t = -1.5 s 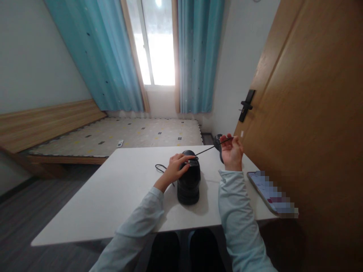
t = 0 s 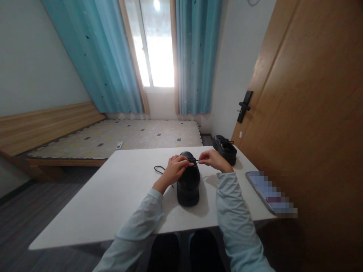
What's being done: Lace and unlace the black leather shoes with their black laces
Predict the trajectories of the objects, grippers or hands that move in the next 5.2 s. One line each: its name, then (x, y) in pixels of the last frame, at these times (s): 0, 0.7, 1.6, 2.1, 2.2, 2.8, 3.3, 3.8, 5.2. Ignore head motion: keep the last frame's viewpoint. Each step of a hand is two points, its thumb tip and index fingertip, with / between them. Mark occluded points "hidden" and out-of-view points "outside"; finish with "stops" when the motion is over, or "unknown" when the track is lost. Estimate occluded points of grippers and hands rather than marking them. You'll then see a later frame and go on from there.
black shoelace: (194, 160) (194, 161) (194, 162) (193, 161) (193, 161) (188, 159) (187, 158) (185, 162) (185, 164)
left hand: (185, 166)/(193, 165) (186, 167)/(192, 164) (187, 167)/(195, 164) (191, 167)/(193, 164) (191, 167)/(193, 163) (182, 155)/(179, 156) (175, 151)/(171, 151) (173, 152)/(168, 150) (182, 168)/(182, 165)
right hand: (198, 163)/(199, 163) (197, 162)/(197, 164) (194, 161)/(195, 160) (196, 164)/(195, 160) (196, 163)/(196, 159) (196, 164)/(194, 160) (195, 158)/(194, 160) (197, 159)/(194, 158) (186, 168)/(185, 167)

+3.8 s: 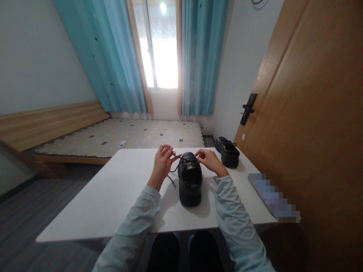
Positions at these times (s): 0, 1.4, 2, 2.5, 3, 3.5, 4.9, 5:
left hand: (174, 150)/(169, 148) (183, 166)/(183, 164) (184, 166)/(184, 164) (185, 164)/(184, 163) (184, 161)/(184, 159) (185, 162)/(183, 163) (173, 186)/(175, 181) (172, 186)/(174, 182)
right hand: (198, 158)/(195, 157) (187, 167)/(185, 166) (186, 167)/(185, 166) (186, 167)/(186, 166) (189, 165)/(191, 166) (192, 160)/(196, 161) (199, 169)/(204, 167) (199, 170)/(204, 168)

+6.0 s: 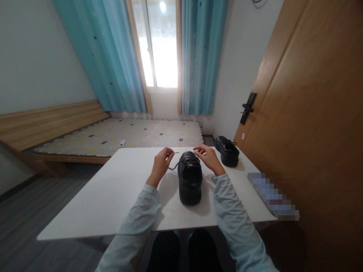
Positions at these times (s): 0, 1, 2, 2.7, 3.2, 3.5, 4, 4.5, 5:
black shoelace: (188, 160) (197, 144) (196, 152) (196, 154) (194, 155) (194, 156) (194, 157) (194, 157) (190, 157)
left hand: (174, 154)/(173, 155) (196, 166)/(202, 161) (192, 166)/(194, 166) (190, 166)/(195, 165) (190, 158)/(190, 159) (191, 158)/(189, 161) (193, 159)/(192, 160) (191, 160)/(190, 161) (184, 154)/(183, 156)
right hand: (195, 152)/(193, 151) (203, 143)/(204, 144) (199, 157)/(199, 158) (197, 160)/(200, 161) (198, 159)/(199, 162) (198, 159)/(199, 163) (196, 160)/(198, 162) (197, 161)/(197, 160) (196, 155)/(199, 155)

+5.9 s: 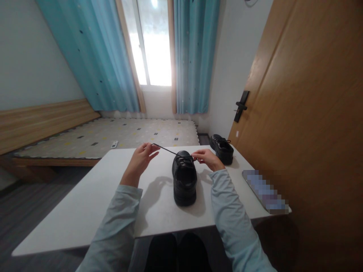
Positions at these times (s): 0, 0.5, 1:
left hand: (152, 143)/(154, 147) (143, 144)/(143, 146) (150, 144)/(149, 145)

